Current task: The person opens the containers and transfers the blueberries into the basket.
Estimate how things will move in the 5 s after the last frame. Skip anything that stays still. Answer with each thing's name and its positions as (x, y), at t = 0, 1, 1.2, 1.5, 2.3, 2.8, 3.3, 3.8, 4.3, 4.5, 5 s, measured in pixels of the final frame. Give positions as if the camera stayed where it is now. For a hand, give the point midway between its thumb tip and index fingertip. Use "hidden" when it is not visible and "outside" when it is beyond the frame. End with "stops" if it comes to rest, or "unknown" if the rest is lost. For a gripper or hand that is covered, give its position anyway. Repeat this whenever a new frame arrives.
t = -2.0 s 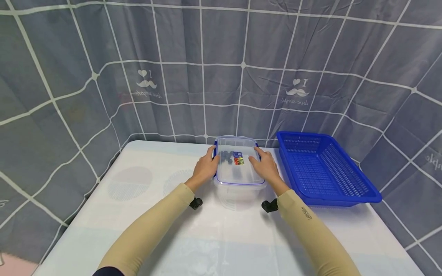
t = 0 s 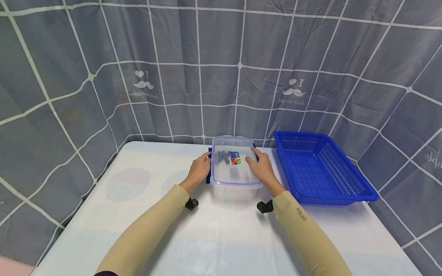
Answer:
clear plastic lid with blue rim and label: (235, 160) (235, 160) (235, 160) (235, 160) (235, 160) (235, 160) (235, 157) (235, 153) (233, 148) (228, 148) (208, 144)
left hand: (207, 154) (215, 151) (215, 151) (215, 151) (214, 151) (215, 154) (214, 152) (213, 149) (211, 146) (206, 145) (185, 141)
right hand: (247, 153) (254, 150) (255, 151) (255, 151) (253, 154) (251, 155) (252, 151) (254, 145) (251, 140) (246, 139) (226, 135)

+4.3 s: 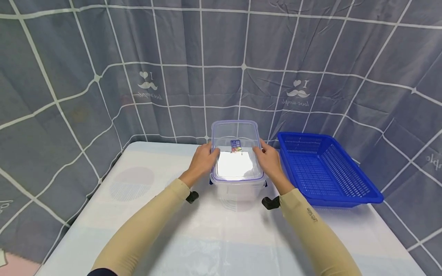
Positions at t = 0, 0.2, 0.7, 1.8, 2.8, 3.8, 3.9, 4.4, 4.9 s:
clear plastic lid with blue rim and label: (236, 150) (231, 149) (211, 145) (180, 153) (173, 165) stops
left hand: (214, 147) (209, 146) (189, 142) (157, 149) (150, 161) (151, 167) (151, 167) (156, 163) (173, 155)
right hand: (255, 141) (250, 140) (230, 136) (200, 151) (190, 166) (190, 170) (190, 170) (190, 164) (194, 151)

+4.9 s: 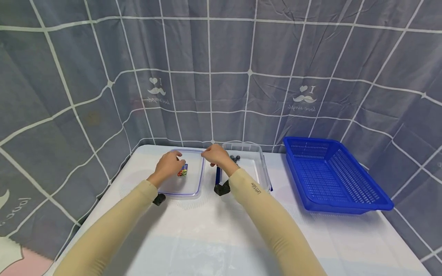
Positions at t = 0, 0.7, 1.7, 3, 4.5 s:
left hand: (180, 158) (205, 155) (225, 156) stops
right hand: (200, 154) (223, 147) (238, 154) (234, 162) (234, 166)

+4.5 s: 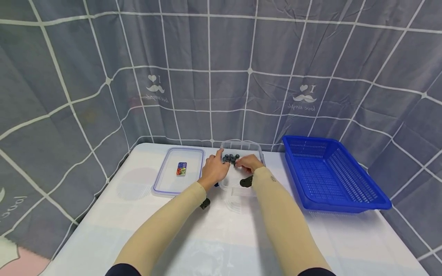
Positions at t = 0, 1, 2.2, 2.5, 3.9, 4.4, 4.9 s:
blueberry: (235, 165) (232, 154) (250, 139) (264, 139) (303, 152) hidden hidden
right hand: (234, 164) (230, 153) (250, 139) (263, 139) (303, 153) (302, 158) (292, 145)

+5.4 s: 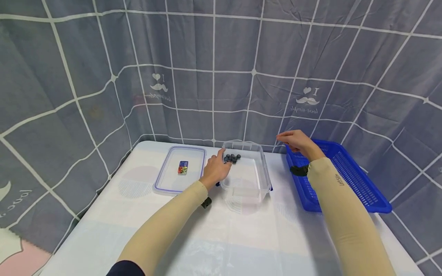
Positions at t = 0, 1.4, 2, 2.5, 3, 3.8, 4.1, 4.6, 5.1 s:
right hand: (274, 138) (235, 146) (232, 153) (233, 158) (233, 160) (232, 163) stops

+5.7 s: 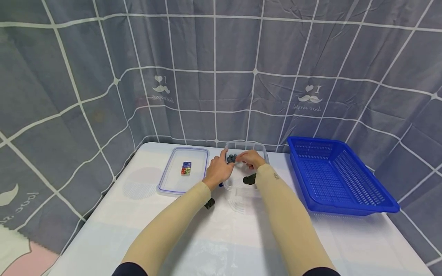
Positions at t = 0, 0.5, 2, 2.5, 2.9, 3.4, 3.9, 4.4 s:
blueberry: (235, 159) (235, 152) (266, 137) (285, 139) (297, 144) (308, 153) (311, 159) hidden
right hand: (234, 159) (235, 151) (266, 138) (286, 138) (299, 145) (308, 155) (314, 162) (307, 158)

